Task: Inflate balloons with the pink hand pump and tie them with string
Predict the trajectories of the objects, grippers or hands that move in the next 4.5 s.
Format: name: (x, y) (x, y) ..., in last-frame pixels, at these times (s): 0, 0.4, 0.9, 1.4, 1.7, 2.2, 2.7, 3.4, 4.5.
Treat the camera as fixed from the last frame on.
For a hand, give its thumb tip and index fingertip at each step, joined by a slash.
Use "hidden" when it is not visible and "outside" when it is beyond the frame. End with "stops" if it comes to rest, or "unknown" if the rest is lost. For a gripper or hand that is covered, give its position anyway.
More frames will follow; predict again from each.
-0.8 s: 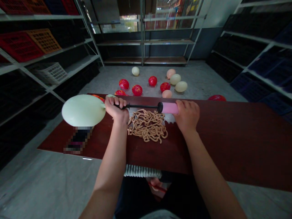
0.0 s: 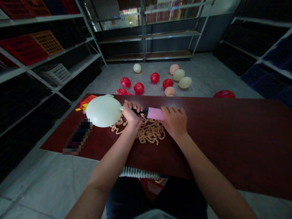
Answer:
pink hand pump: (152, 113) (156, 109) (164, 109) (153, 115) (152, 112) (161, 109) (167, 110) (150, 114) (158, 113)
pale green balloon: (104, 111) (92, 112) (75, 117) (91, 108) (100, 111) (87, 115) (84, 120) (100, 113) (81, 114)
left hand: (127, 99)/(130, 108) (116, 99)/(118, 107) (103, 97)/(108, 107) (124, 97)/(129, 110) (124, 98)/(128, 108) (111, 100)/(113, 107) (110, 99)/(116, 109) (122, 99)/(127, 109) (110, 97)/(118, 110)
right hand: (162, 116)/(161, 110) (168, 112)/(166, 104) (175, 111)/(175, 104) (161, 118)/(162, 112) (163, 115)/(163, 108) (175, 111)/(175, 103) (177, 110)/(178, 105) (160, 117)/(161, 110) (168, 115)/(168, 109)

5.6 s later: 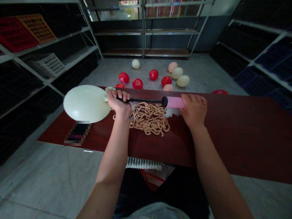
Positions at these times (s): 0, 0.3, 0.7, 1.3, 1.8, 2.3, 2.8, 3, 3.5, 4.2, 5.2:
pink hand pump: (170, 102) (176, 102) (160, 108) (165, 105) (173, 104) (162, 108) (164, 105) (171, 103) (168, 105) (158, 105) (169, 105)
pale green balloon: (87, 104) (83, 108) (100, 99) (92, 105) (63, 104) (99, 99) (91, 102) (85, 107) (84, 105) (98, 96) (87, 103)
left hand: (111, 87)/(116, 97) (117, 88)/(123, 100) (132, 90)/(138, 103) (119, 90)/(124, 99) (109, 86)/(118, 99) (133, 89)/(140, 104) (119, 88)/(126, 99) (113, 89)/(118, 99) (116, 88)/(122, 101) (129, 87)/(133, 98) (120, 85)/(129, 101)
right hand: (181, 104)/(181, 97) (184, 104)/(184, 99) (170, 112)/(169, 107) (177, 107)/(177, 100) (180, 106)/(182, 101) (170, 109)/(170, 104) (176, 108)/(176, 100) (182, 105)/(183, 98) (177, 107)/(178, 102) (168, 108)/(169, 103) (177, 108)/(177, 102)

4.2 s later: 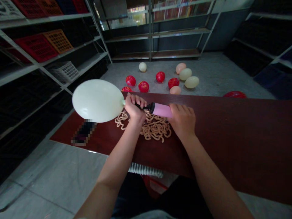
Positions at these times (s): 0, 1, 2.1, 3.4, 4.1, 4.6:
pink hand pump: (158, 109) (169, 110) (173, 108) (163, 109) (174, 110) (163, 114)
pale green balloon: (99, 101) (87, 109) (87, 112) (87, 108) (78, 115) (90, 97)
left hand: (129, 92)/(133, 103) (119, 91)/(128, 106) (111, 91)/(120, 104) (122, 91)/(128, 105) (111, 92)/(121, 106) (133, 92)/(140, 108)
right hand: (170, 113)/(170, 107) (179, 113)/(179, 106) (185, 110)/(186, 103) (176, 110)/(175, 104) (183, 113)/(184, 107) (168, 118)/(170, 113)

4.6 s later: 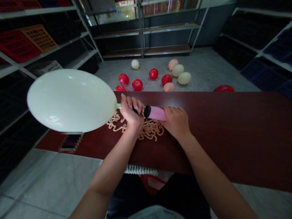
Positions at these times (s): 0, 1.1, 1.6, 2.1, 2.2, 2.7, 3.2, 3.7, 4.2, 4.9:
pink hand pump: (154, 113) (158, 111) (154, 113) (156, 109) (161, 108) (167, 108) (156, 111) (163, 109) (166, 109) (158, 110)
pale green balloon: (72, 100) (45, 124) (68, 104) (58, 111) (64, 114) (78, 121) (81, 107) (53, 119) (57, 127) (77, 120)
left hand: (121, 92)/(130, 108) (90, 95)/(101, 108) (120, 92)/(129, 110) (105, 95)/(114, 107) (104, 96)/(112, 107) (109, 91)/(118, 106) (125, 93)/(132, 108) (104, 97)/(112, 108) (103, 96)/(113, 109) (122, 93)/(130, 109)
right hand: (160, 116)/(162, 111) (167, 113)/(167, 108) (160, 115)/(161, 110) (170, 109)/(168, 103) (175, 108)/(173, 101) (178, 110)/(177, 104) (166, 114)/(166, 109) (176, 108)/(175, 102) (174, 111)/(177, 106) (168, 111)/(169, 106)

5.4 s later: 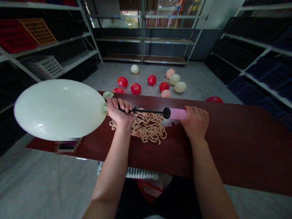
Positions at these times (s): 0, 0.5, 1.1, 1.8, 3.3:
pink hand pump: (172, 114) (166, 116) (159, 115) (169, 115) (168, 115)
pale green balloon: (61, 110) (73, 120) (89, 117) (56, 119) (61, 112)
left hand: (108, 94)/(117, 108) (120, 96)/(128, 110) (127, 93)/(134, 109) (105, 95)/(114, 110) (109, 94)/(114, 107)
right hand: (182, 113)/(183, 108) (172, 120)/(173, 113) (167, 117)/(169, 113) (177, 116)/(178, 112) (175, 116)/(178, 112)

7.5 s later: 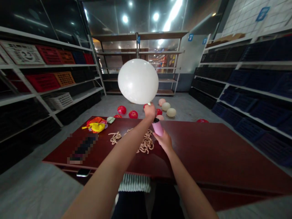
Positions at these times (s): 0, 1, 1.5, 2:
pink hand pump: (157, 126) (160, 128) (158, 127) (149, 129)
pale green balloon: (138, 82) (150, 76) (156, 72) (106, 81)
right hand: (154, 133)/(159, 131) (154, 133)/(158, 132) (154, 133)/(158, 132) (150, 137)/(153, 133)

